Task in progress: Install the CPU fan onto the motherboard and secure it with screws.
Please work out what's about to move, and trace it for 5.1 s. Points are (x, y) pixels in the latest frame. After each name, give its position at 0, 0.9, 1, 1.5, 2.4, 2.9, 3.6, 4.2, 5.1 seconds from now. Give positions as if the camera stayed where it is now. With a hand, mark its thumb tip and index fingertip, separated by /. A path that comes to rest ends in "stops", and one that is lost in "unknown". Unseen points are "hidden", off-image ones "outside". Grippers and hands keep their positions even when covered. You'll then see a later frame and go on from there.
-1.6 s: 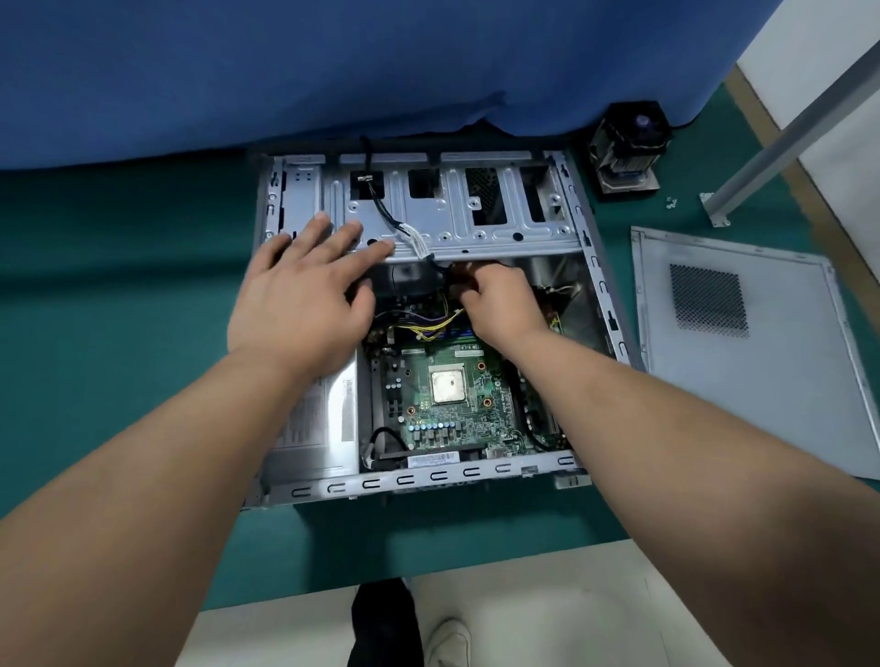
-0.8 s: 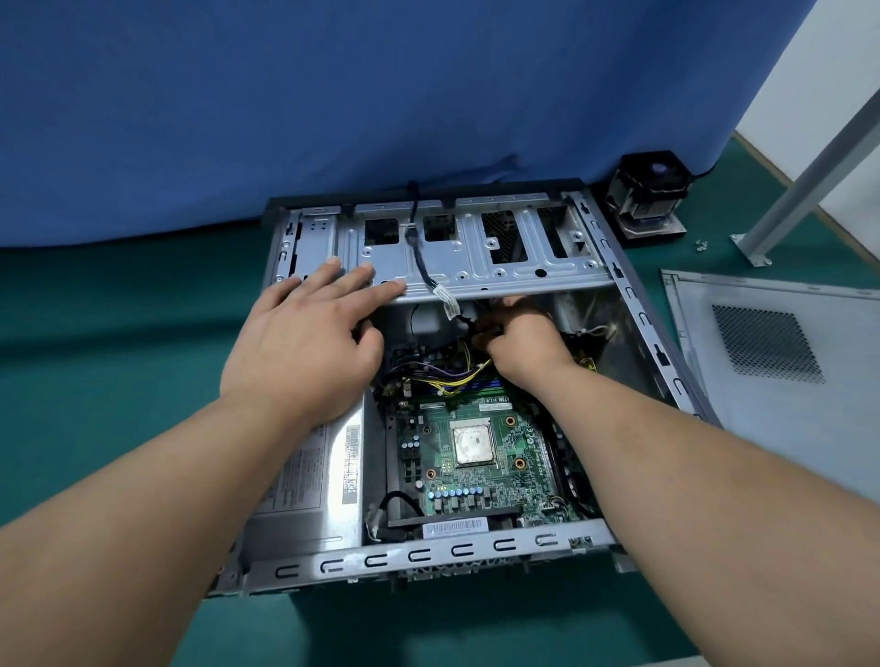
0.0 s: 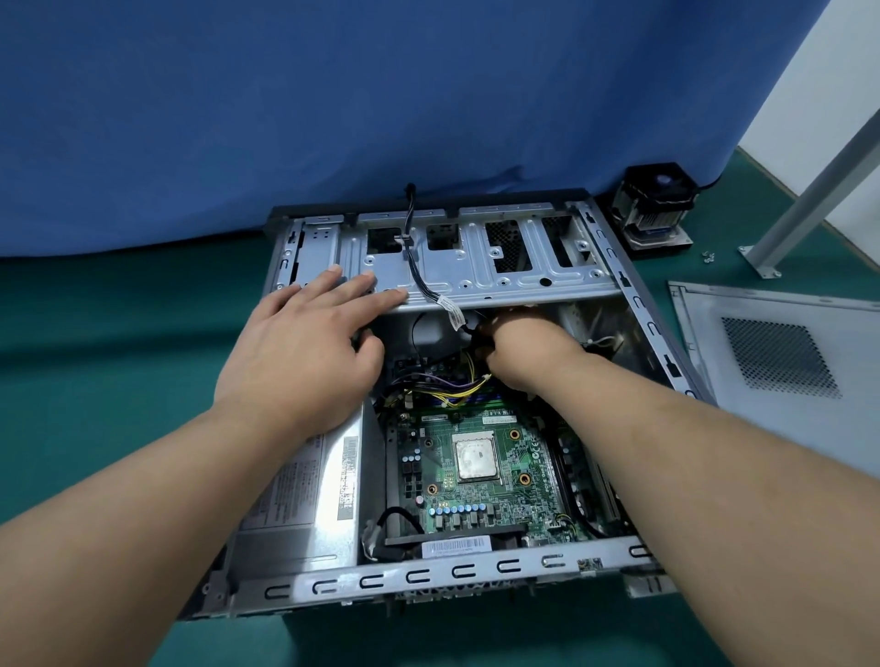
black power cable with connectors: (410, 253) (410, 253) (410, 253) (410, 253) (410, 253) (412, 244) (319, 219) (173, 287) (227, 311)
left hand: (367, 327)/(398, 276) (367, 329)/(400, 278) (367, 329)/(400, 277) (366, 328)/(398, 277) (365, 343)/(391, 295) (386, 249)/(383, 249) (289, 172)/(301, 160) (184, 266)/(191, 272) (234, 295)/(222, 330)
right hand: (494, 352)/(481, 343) (496, 345)/(488, 336) (497, 345)/(489, 339) (496, 350)/(492, 347) (545, 324)/(524, 271) (551, 320)/(526, 273) (551, 321)/(527, 273) (558, 324)/(529, 272) (558, 326)/(528, 269)

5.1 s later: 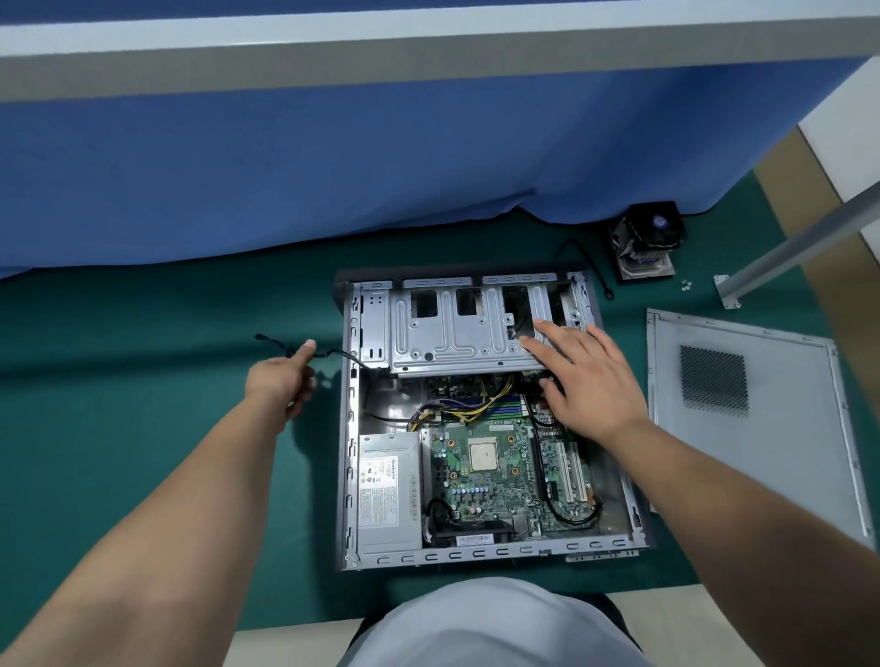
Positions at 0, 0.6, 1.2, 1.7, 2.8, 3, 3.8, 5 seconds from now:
black CPU fan with heatsink: (649, 234) (649, 234) (649, 234) (649, 234) (649, 234) (649, 234) (653, 227) (491, 412)
left hand: (311, 340)/(306, 368) (465, 522)/(466, 509) (431, 481)/(441, 485) (433, 485)/(441, 479) (497, 281)/(493, 257) (500, 282)/(490, 257) (497, 288)/(485, 262) (490, 417)/(488, 395)
right hand: (549, 380)/(532, 337) (548, 383)/(531, 335) (565, 392)/(541, 340) (566, 389)/(541, 341) (594, 305)/(584, 293) (633, 261)/(631, 256) (633, 224)/(660, 228) (525, 368)/(506, 366)

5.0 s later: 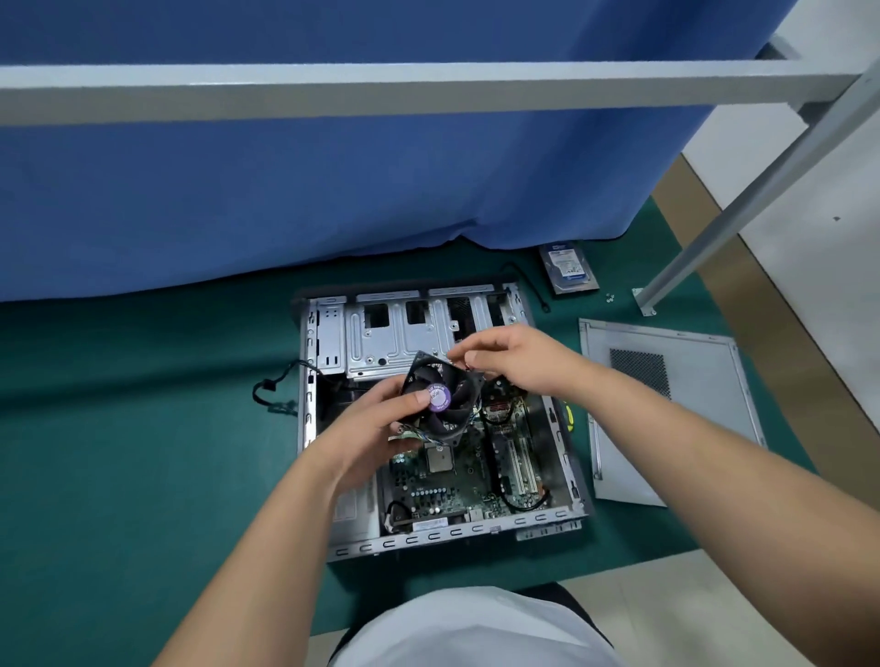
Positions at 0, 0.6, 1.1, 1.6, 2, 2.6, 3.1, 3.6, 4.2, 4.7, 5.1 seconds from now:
black CPU fan with heatsink: (439, 399) (415, 376) (397, 339) (411, 352) (445, 381) (464, 402) (460, 429) (450, 446) (433, 453) stops
left hand: (436, 398)/(436, 386) (413, 373)/(412, 379) (395, 337)/(391, 345) (417, 349)/(407, 356) (446, 395)/(438, 383) (415, 386)/(411, 402) (410, 383)/(394, 391) (365, 384)/(368, 380) (373, 389)/(374, 390) stops
right hand: (466, 356)/(450, 357) (486, 334)/(488, 340) (432, 445)/(433, 436) (444, 374)/(437, 362) (476, 399)/(413, 336) (465, 445)/(458, 363) (465, 468)/(456, 402) (451, 486)/(449, 422) (441, 488)/(429, 426) (421, 493)/(427, 425) (406, 450)/(429, 437)

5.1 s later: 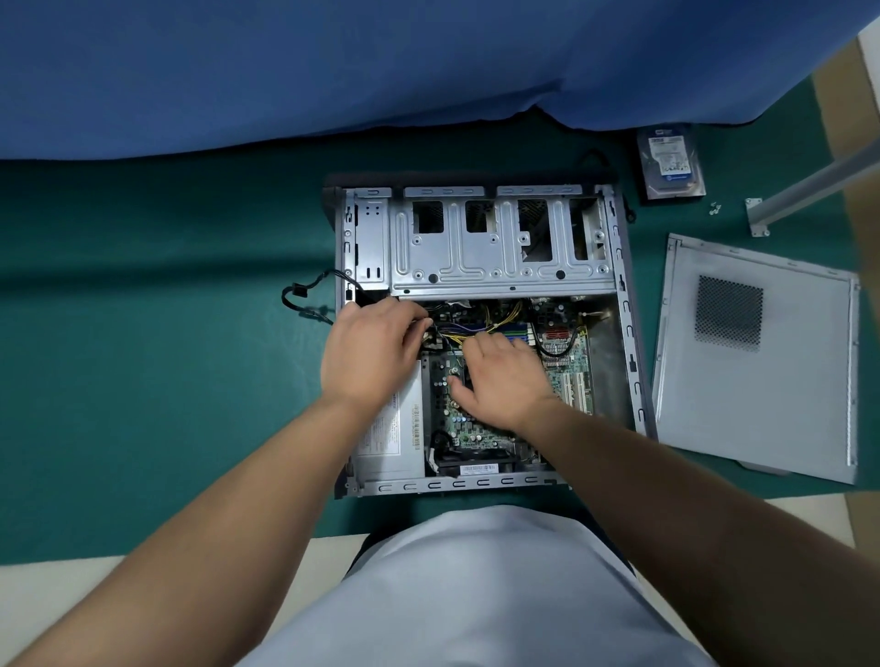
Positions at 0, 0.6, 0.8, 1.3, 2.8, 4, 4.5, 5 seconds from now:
black CPU fan with heatsink: (488, 388) (486, 384) (486, 385) (497, 392) (501, 389) (505, 393) stops
left hand: (422, 316)/(418, 316) (416, 318)/(420, 310) (417, 314)/(422, 303) (451, 349)/(466, 331) (526, 414)/(499, 360) (468, 397)/(530, 376) (450, 380)/(527, 380) (448, 381)/(526, 381)
right hand: (452, 377)/(476, 363) (461, 376)/(480, 362) (452, 374)/(477, 359) (558, 345)/(572, 330) (564, 341)/(572, 347) (567, 340)/(574, 349) (567, 341)/(577, 350) (588, 321)/(581, 315)

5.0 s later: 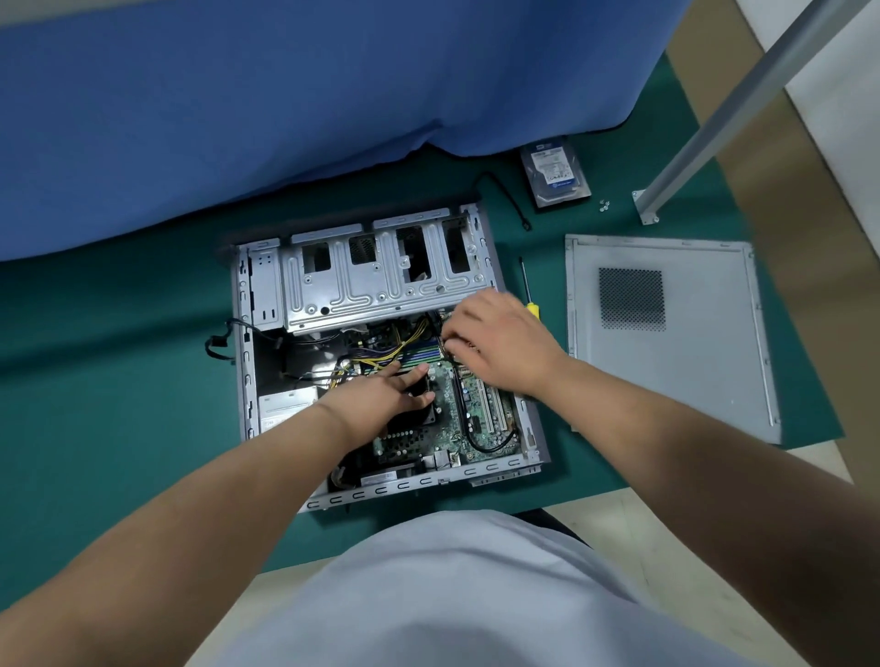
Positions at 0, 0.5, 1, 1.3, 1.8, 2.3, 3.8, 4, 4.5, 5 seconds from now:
yellow and green screwdriver: (532, 309) (529, 311) (541, 268) (481, 318) (464, 354) (479, 330) (433, 356) (433, 352) (429, 358) (423, 350)
left hand: (355, 402)/(434, 391) (350, 400)/(436, 389) (362, 410)/(435, 391) (401, 344)/(388, 317) (394, 379)/(398, 384) (403, 416)/(409, 389) (383, 423)/(416, 387) stops
right hand: (457, 327)/(459, 322) (539, 343)/(527, 325) (548, 305)/(538, 285) (518, 322)/(505, 322) (494, 330)/(490, 321) (487, 304)/(509, 279) (442, 353)/(423, 342) (414, 330)/(458, 330) (437, 339)/(411, 334) (438, 341)/(416, 338)

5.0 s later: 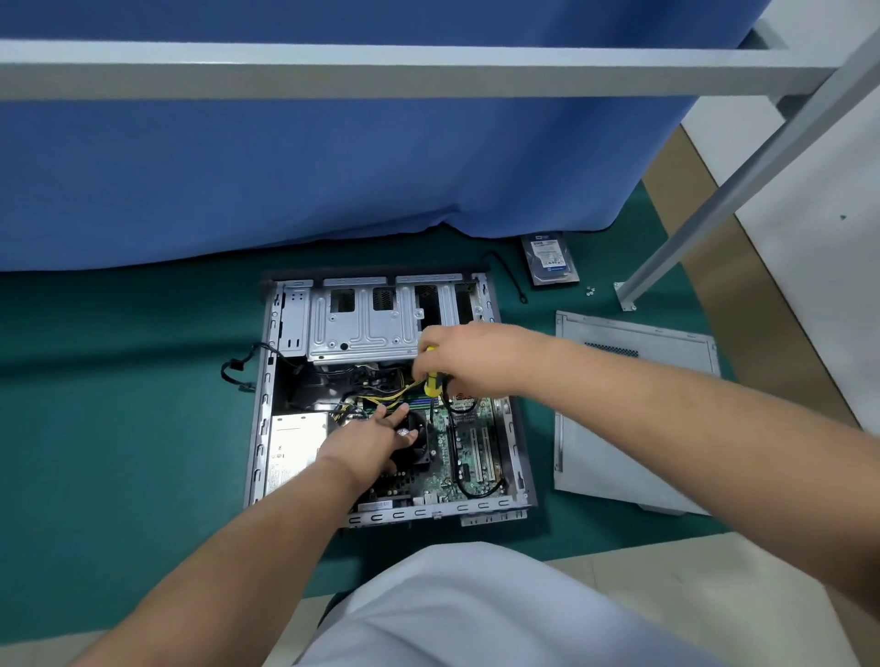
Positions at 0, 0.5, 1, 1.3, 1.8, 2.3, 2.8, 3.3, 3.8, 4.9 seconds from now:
yellow and green screwdriver: (433, 386) (444, 396) (435, 396) (434, 395) (427, 397) (437, 401) (444, 397) (437, 395) (436, 399) (449, 399)
right hand: (448, 379)/(428, 375) (425, 385)/(442, 374) (407, 370)/(460, 380) (436, 386)/(423, 379) (434, 388)/(415, 383) (413, 388)/(445, 378) (417, 377)/(462, 379) (420, 357)/(464, 376) (435, 383)/(447, 383) (449, 389)/(444, 365)

